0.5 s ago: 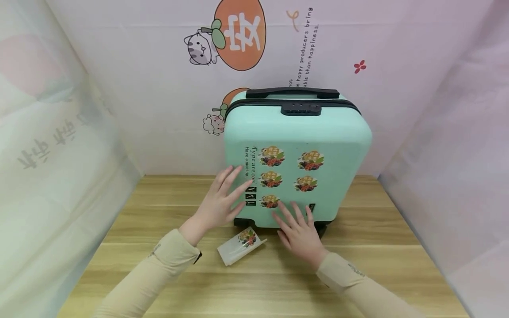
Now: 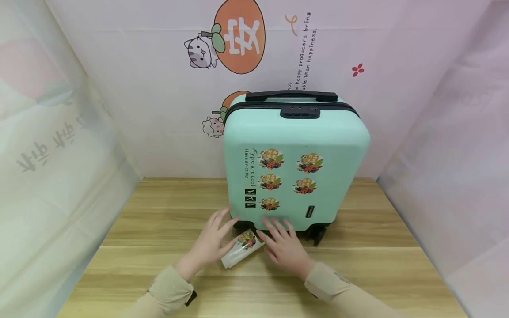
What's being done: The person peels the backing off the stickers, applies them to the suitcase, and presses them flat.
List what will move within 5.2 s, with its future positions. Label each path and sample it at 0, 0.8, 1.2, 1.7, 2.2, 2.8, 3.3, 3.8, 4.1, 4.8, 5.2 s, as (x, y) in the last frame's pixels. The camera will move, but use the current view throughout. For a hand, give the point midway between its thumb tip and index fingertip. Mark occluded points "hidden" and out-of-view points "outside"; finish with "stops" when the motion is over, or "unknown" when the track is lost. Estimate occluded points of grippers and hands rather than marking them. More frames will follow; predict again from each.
colorful fruit and flower sticker: (247, 240) (248, 246) (247, 247) (250, 249) (255, 243) (257, 239) (259, 235) (264, 237) (265, 238) stops
white sticker backing sheet: (241, 250) (241, 253) (242, 255) (244, 260) (251, 255) (256, 251) (258, 249) (259, 254) (261, 256) (257, 261) (260, 260)
left hand: (243, 230) (239, 257) (239, 250) (238, 250) (244, 244) (250, 231) (254, 229) (257, 229) stops
right hand: (266, 240) (257, 261) (256, 263) (260, 248) (265, 232) (268, 229) (270, 225) (267, 229) (267, 232) (265, 238) (267, 237)

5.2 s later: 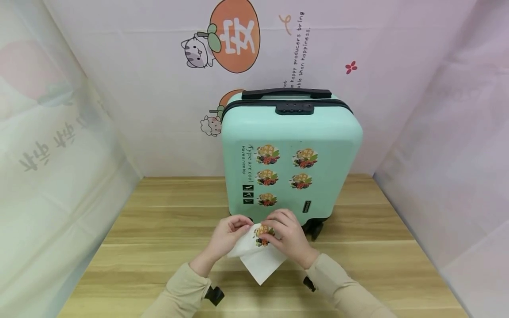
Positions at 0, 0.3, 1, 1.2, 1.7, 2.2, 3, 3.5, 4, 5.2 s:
colorful fruit and flower sticker: (264, 236) (265, 234) (263, 234) (264, 235) (262, 238) (257, 241) (262, 236) (278, 224) (277, 225) (273, 219)
white sticker backing sheet: (258, 254) (259, 252) (259, 250) (260, 251) (259, 248) (252, 247) (245, 247) (237, 246) (229, 245) (229, 245)
left hand: (256, 226) (258, 225) (259, 225) (260, 225) (259, 225) (253, 227) (241, 230) (232, 231) (226, 218) (270, 214)
right hand: (264, 232) (265, 230) (267, 229) (267, 228) (268, 235) (265, 240) (271, 235) (286, 220) (286, 221) (282, 214)

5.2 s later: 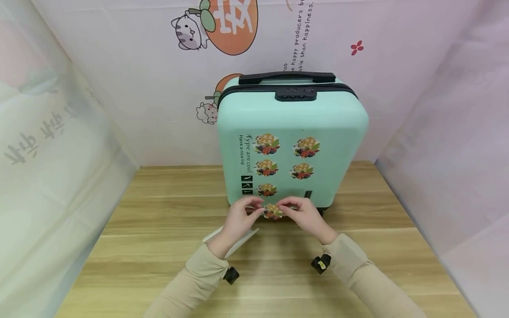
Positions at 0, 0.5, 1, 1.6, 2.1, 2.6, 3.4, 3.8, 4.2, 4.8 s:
colorful fruit and flower sticker: (273, 211) (273, 212) (280, 209) (285, 202) (292, 198) (295, 193) stops
left hand: (270, 206) (270, 210) (276, 206) (283, 203) (292, 198) (295, 195) (296, 191) (294, 191) (290, 194) (281, 195)
right hand: (282, 206) (289, 198) (301, 193) (297, 201) (301, 199) (304, 195) (305, 192) (304, 192) (304, 193) (309, 198)

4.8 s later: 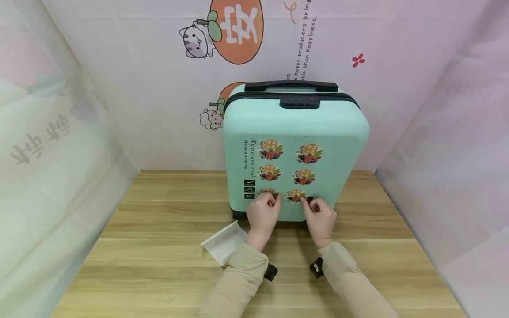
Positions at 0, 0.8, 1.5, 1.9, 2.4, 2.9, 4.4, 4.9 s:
left hand: (283, 201) (255, 146) (268, 127) stops
right hand: (311, 205) (301, 211) (285, 214) (286, 214) (289, 211) (299, 204) (299, 210) (311, 211)

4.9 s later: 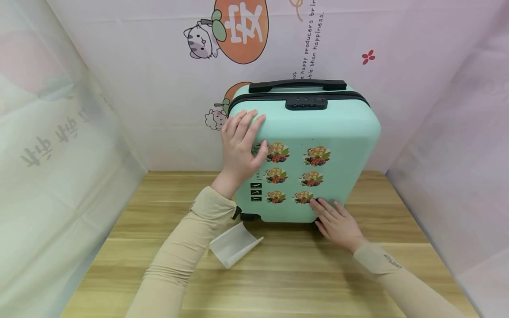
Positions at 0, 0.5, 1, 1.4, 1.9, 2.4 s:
right hand: (318, 215) (316, 213) (312, 214) (316, 207) (298, 212) (309, 203)

